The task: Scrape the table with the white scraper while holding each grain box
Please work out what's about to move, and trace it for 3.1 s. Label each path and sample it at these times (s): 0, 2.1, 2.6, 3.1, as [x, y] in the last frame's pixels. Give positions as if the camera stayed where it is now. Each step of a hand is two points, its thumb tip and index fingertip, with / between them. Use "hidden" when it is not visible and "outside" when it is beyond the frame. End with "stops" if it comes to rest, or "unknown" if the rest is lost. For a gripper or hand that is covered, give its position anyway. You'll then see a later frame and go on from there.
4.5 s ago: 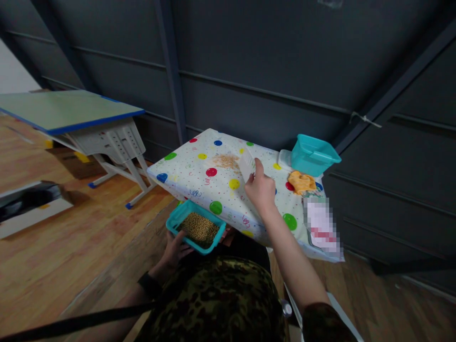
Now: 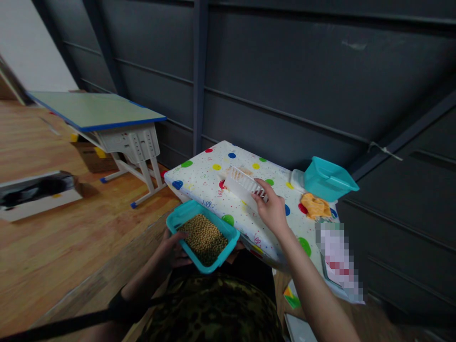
white slotted scraper: [243, 184] [232, 202] [244, 182] [242, 181]
right hand: [254, 194]/[251, 179] [249, 210]/[241, 198] [255, 188]/[253, 175] [252, 186]/[249, 173]

